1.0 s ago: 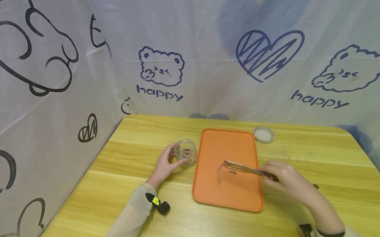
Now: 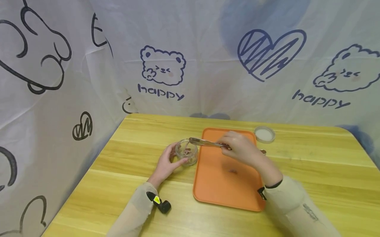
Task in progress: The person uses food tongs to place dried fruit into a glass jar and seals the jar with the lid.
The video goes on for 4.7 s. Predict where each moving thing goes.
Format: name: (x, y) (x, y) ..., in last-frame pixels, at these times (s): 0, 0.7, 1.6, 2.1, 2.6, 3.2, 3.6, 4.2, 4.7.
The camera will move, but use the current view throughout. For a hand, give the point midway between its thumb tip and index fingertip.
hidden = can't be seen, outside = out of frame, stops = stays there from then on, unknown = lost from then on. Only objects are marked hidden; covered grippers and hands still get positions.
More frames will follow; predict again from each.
metal food tongs: (220, 145) (217, 148) (241, 149) (257, 152) (268, 159) (271, 173) (270, 176) (267, 178) (265, 168)
short dried fruit strip: (233, 171) (233, 171) (233, 171) (233, 171) (233, 171) (233, 171) (233, 171) (233, 172) (230, 160)
right hand: (216, 145) (213, 147) (233, 148) (249, 151) (261, 157) (263, 169) (262, 175) (261, 176) (259, 168)

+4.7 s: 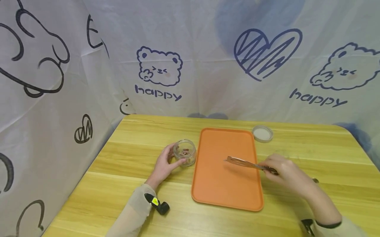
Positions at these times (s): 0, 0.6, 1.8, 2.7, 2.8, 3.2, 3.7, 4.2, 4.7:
metal food tongs: (262, 168) (246, 157) (216, 148) (216, 151) (219, 152) (233, 150) (247, 152) (258, 159) (264, 163)
short dried fruit strip: (227, 160) (212, 150) (184, 145) hidden hidden hidden hidden hidden hidden
right hand: (256, 167) (241, 156) (213, 149) (212, 151) (215, 151) (228, 150) (241, 152) (251, 158) (258, 162)

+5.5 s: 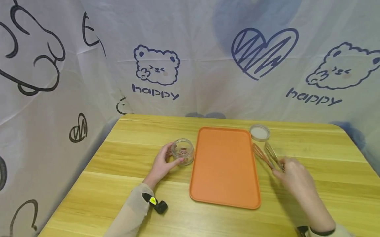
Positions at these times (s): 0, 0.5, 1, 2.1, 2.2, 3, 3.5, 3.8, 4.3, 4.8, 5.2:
metal food tongs: (276, 166) (275, 179) (268, 181) (264, 176) stops
clear glass jar: (182, 152) (182, 152) (182, 152) (182, 153) (182, 153) (181, 153) (184, 148) (189, 150) (194, 153) (193, 158) (194, 159)
round white jar lid: (259, 133) (259, 133) (259, 133) (259, 133) (259, 133) (241, 131) (221, 140) (214, 143) (210, 146) (199, 155) (199, 157)
left hand: (179, 149) (179, 149) (179, 149) (180, 151) (181, 151) (182, 151) (184, 147) (189, 148) (194, 152) (195, 155) (196, 156)
right hand: (271, 164) (269, 171) (264, 175) (255, 132) (256, 133) (242, 128) (222, 137) (215, 139) (205, 141) (193, 152) (192, 154)

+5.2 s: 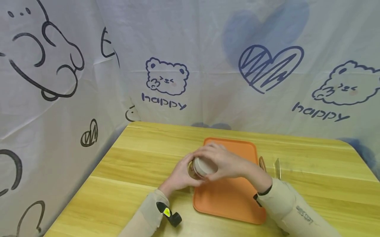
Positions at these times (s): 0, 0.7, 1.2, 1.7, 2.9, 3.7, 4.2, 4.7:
clear glass jar: (199, 168) (203, 169) (202, 161) (201, 162) (203, 165) (204, 160) stops
round white jar lid: (205, 165) (207, 164) (204, 154) (203, 154) (205, 158) (206, 152) (209, 155) (209, 152)
left hand: (201, 164) (203, 166) (201, 157) (200, 157) (202, 160) (204, 155) stops
right hand: (197, 163) (206, 161) (204, 153) (208, 152) (209, 154) (208, 151) stops

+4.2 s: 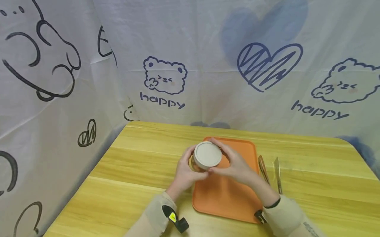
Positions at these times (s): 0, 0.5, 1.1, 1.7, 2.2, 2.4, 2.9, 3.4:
clear glass jar: (205, 161) (205, 159) (205, 158) (206, 160) (208, 162) (208, 163) (203, 161) (188, 161)
round white jar lid: (208, 155) (208, 151) (208, 151) (209, 152) (211, 156) (210, 156) (203, 155) (188, 156)
left hand: (204, 156) (204, 153) (204, 153) (205, 155) (207, 157) (206, 158) (199, 156) (186, 155)
right hand: (208, 152) (208, 150) (208, 149) (210, 150) (209, 152) (208, 153) (201, 152) (188, 152)

